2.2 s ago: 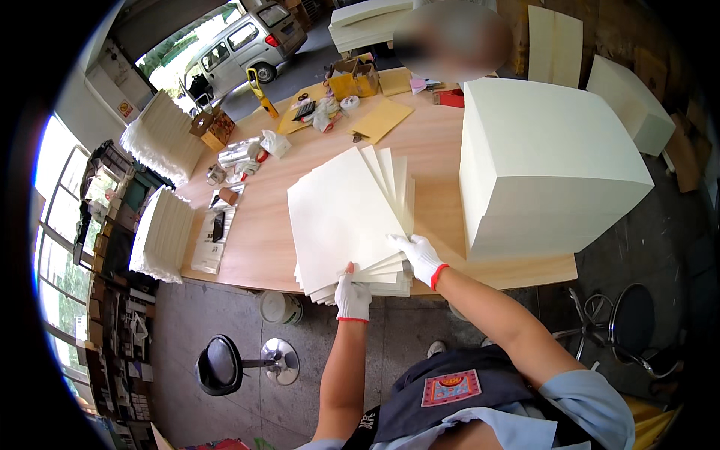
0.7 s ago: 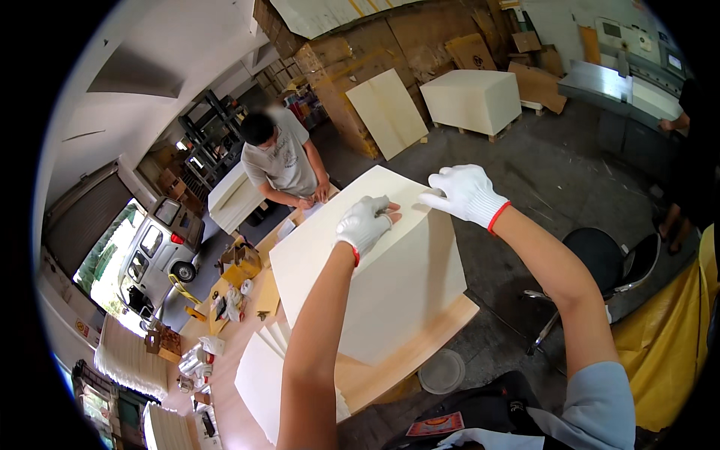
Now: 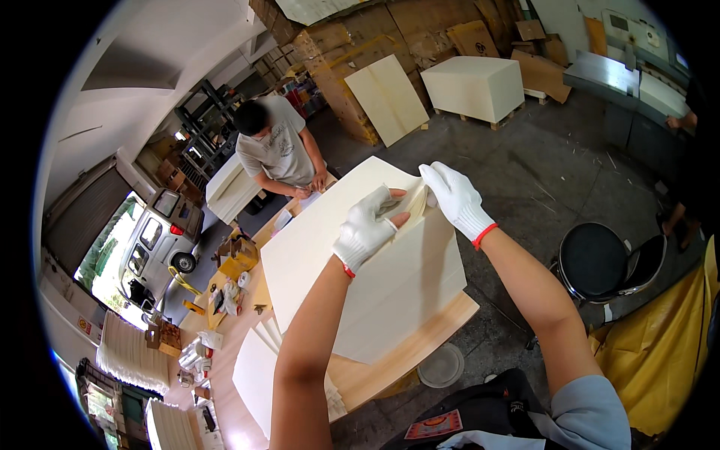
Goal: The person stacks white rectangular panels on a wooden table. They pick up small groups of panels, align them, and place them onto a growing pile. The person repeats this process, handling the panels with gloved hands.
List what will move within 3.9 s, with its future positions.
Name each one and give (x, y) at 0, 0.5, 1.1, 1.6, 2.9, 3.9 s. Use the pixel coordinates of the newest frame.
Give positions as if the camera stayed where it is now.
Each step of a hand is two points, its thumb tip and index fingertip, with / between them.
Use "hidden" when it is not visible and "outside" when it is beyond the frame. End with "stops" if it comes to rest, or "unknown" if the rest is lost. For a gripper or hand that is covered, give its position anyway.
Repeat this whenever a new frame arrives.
right hand: (423, 166)/(433, 188) (422, 168)/(432, 185) (421, 169)/(432, 188) (421, 168)/(432, 187) (422, 194)/(442, 188) (425, 172)/(433, 187)

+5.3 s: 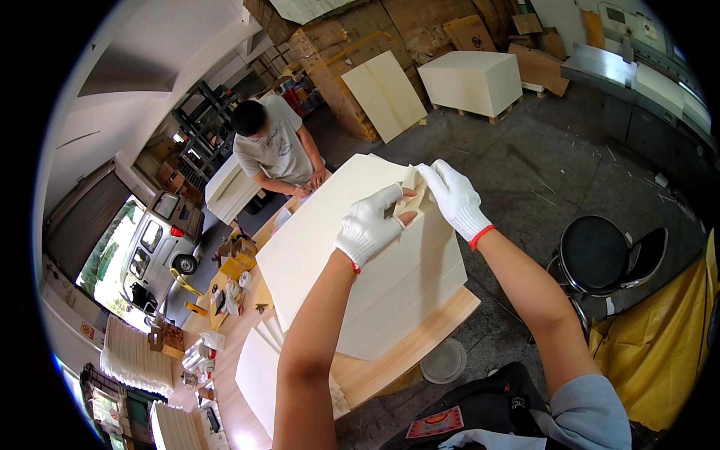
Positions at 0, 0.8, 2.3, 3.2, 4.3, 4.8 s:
right hand: (422, 167)/(431, 184) (423, 199)/(449, 196) (423, 168)/(431, 186) (420, 169)/(429, 187) (436, 176)/(449, 188) (425, 200)/(447, 195)

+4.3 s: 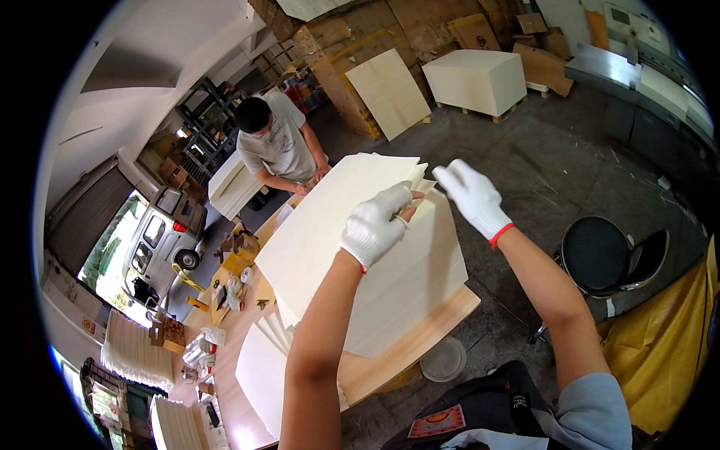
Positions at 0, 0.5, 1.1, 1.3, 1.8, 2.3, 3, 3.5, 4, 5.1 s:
bunch of white panels: (330, 225) (329, 225) (330, 225) (329, 225) (329, 225) (330, 224) (330, 224) (327, 228) (339, 239) (255, 386)
left hand: (413, 215)/(418, 197) (410, 203)/(404, 191) (409, 211)/(406, 195) (407, 210)/(405, 193) (410, 214)/(409, 198) (411, 212)/(410, 197) (416, 215)/(414, 198) (403, 218)/(405, 189) (325, 332)/(347, 315) (282, 414)/(281, 412)
right hand: (438, 175)/(451, 187) (426, 199)/(449, 194) (425, 170)/(433, 186) (426, 171)/(433, 186) (425, 170)/(433, 184) (426, 171)/(432, 183) (427, 171)/(436, 188) (418, 169)/(413, 170) (393, 227)/(394, 226) (292, 387)/(303, 385)

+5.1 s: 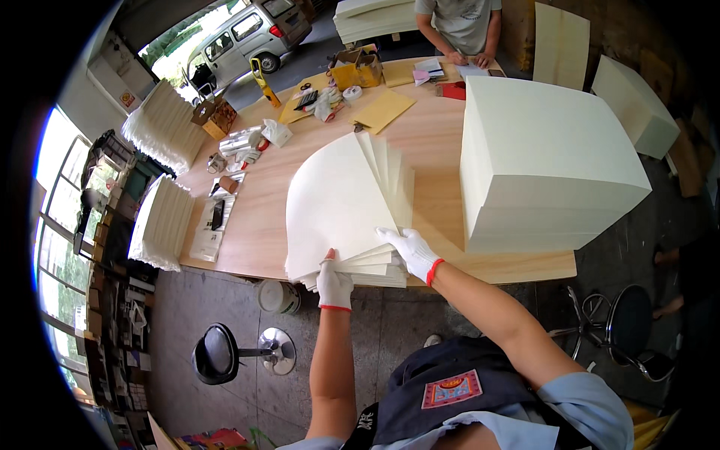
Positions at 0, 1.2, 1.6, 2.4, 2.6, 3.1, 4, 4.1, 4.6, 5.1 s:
bunch of white panels: (341, 206) (351, 198) (368, 194) stops
bunch of white panels: (549, 129) (549, 129) (549, 129) (529, 122) stops
left hand: (327, 252)/(325, 249) (328, 245)/(324, 243) (338, 274)/(341, 264) (615, 163)/(615, 154) (616, 167)/(621, 159) (627, 176)/(628, 155) (628, 171)/(632, 155) (630, 166)/(634, 153) (629, 172)/(631, 159) (628, 181)/(627, 163)
right hand: (378, 230)/(383, 235) (514, 296)/(504, 296) (545, 285)/(534, 287) (640, 178)/(643, 189) (647, 157)/(646, 169) (655, 157)/(642, 170) stops

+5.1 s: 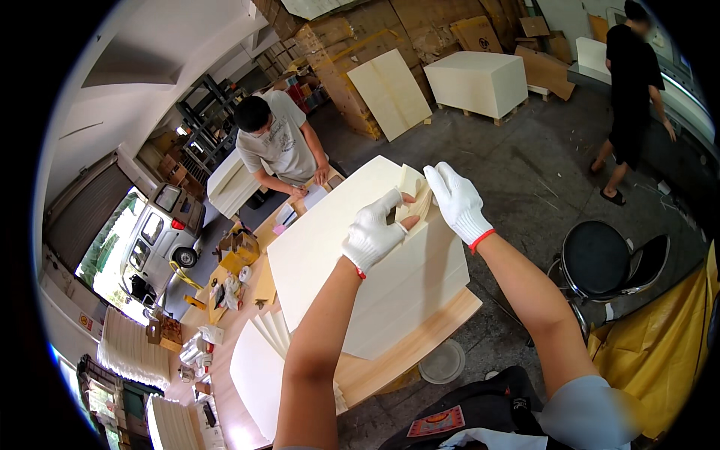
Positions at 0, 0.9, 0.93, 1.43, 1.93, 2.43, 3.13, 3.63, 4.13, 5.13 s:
left hand: (415, 221)/(407, 204) (409, 212)/(412, 190) (409, 213)/(413, 190) (414, 217)/(411, 198) (418, 219)/(416, 200) (416, 217)/(416, 199) (420, 220)/(419, 204) (413, 226)/(427, 202) (414, 211)/(416, 194) (414, 213)/(419, 198)
right hand: (428, 169)/(435, 183) (426, 192)/(442, 188) (424, 188)/(439, 187) (432, 174)/(443, 192) (431, 173)/(438, 191) (429, 174)/(439, 191) (431, 175)/(442, 194) (451, 164)/(456, 184) (432, 199)/(450, 194) (434, 175)/(441, 193)

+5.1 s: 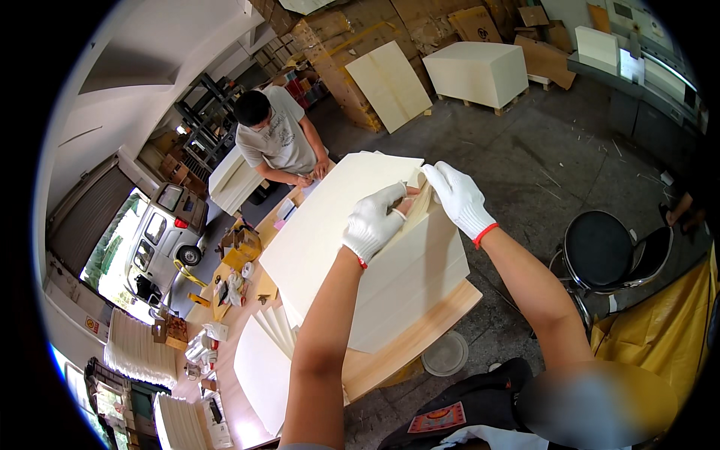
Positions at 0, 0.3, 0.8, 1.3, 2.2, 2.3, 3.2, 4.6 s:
left hand: (408, 206)/(412, 191) (412, 211)/(411, 194) (416, 213)/(412, 192) (409, 208)/(413, 194) (407, 206)/(408, 191) (408, 202)/(409, 188) (411, 208)/(411, 192) (420, 215)/(416, 199)
right hand: (427, 167)/(436, 185) (427, 166)/(436, 185) (425, 169)/(435, 186) (425, 170)/(438, 189) (429, 197)/(448, 190) (423, 191)/(438, 184) (426, 171)/(437, 187) (428, 171)/(438, 187)

